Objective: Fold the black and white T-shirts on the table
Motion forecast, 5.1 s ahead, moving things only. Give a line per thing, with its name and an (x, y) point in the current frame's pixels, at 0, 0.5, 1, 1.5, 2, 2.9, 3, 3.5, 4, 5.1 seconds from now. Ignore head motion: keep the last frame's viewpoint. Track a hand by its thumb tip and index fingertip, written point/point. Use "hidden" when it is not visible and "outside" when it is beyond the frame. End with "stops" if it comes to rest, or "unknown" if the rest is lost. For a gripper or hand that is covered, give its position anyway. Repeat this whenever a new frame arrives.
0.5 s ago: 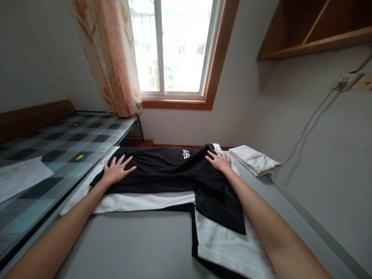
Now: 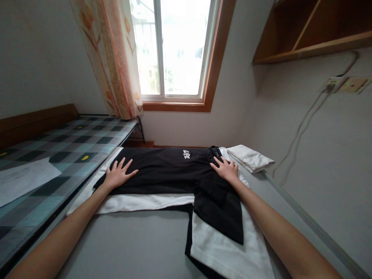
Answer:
pile of white and black T-shirts: (172, 200) (172, 203) (172, 201) (171, 197) (171, 207) stops
left hand: (136, 171)/(131, 160) (129, 171)/(124, 163) (127, 210)/(137, 189) (123, 195)/(130, 198) (123, 202)/(126, 201) (160, 193)/(163, 178) (159, 193)/(163, 179) unknown
right hand: (211, 164)/(215, 157) (216, 166)/(220, 160) (227, 169)/(236, 169) (228, 172)/(230, 171) (229, 175)/(230, 166) (220, 172)/(222, 166) (221, 172)/(224, 166) (218, 173)/(219, 166) (220, 173)/(223, 167) (220, 176)/(217, 178)

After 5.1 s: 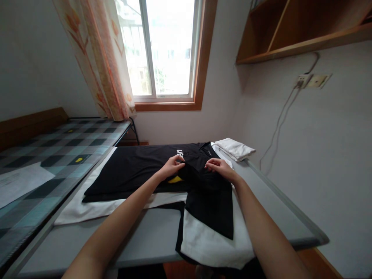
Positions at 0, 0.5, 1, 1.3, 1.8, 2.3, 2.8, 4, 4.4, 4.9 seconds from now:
left hand: (188, 165)/(184, 163) (183, 172)/(186, 173) (183, 171)/(183, 168) (183, 170)/(183, 168) (180, 167)/(182, 165) (177, 173)/(182, 171) (179, 176)/(185, 169) (180, 175)/(182, 169) (179, 174)/(180, 166) (178, 171)/(178, 167)
right hand: (206, 164)/(205, 167) (201, 186)/(199, 186) (197, 188)/(195, 186) (196, 180)/(193, 178) (205, 168)/(201, 162) (198, 168)/(195, 158) (204, 171)/(198, 168) (206, 168)/(205, 167) (210, 168)/(206, 169) (210, 167)/(206, 168)

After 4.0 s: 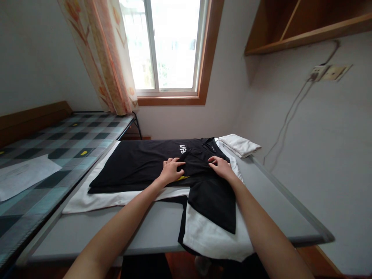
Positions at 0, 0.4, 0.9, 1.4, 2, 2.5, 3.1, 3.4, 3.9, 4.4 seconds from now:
left hand: (183, 170)/(185, 164) (183, 169)/(183, 161) (181, 165)/(182, 162) (185, 176)/(185, 172) (187, 173)/(189, 167) (180, 166)/(175, 165) (178, 165)/(178, 163) (184, 167)/(186, 164) (187, 177)/(190, 167) (161, 183)/(165, 182)
right hand: (210, 164)/(208, 163) (214, 163)/(209, 164) (214, 162)/(210, 163) (214, 162)/(210, 162) (190, 170)/(189, 160) (212, 162)/(216, 165) (213, 163)/(216, 166) (205, 160)/(206, 157) (197, 170)/(198, 160) (207, 172)/(204, 166)

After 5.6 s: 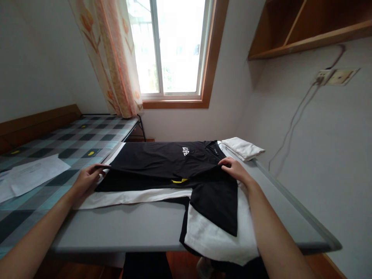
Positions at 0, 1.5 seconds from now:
black T-shirt with LIFE print: (169, 161) (163, 169)
right hand: (222, 167)/(218, 166) (232, 185)/(227, 184)

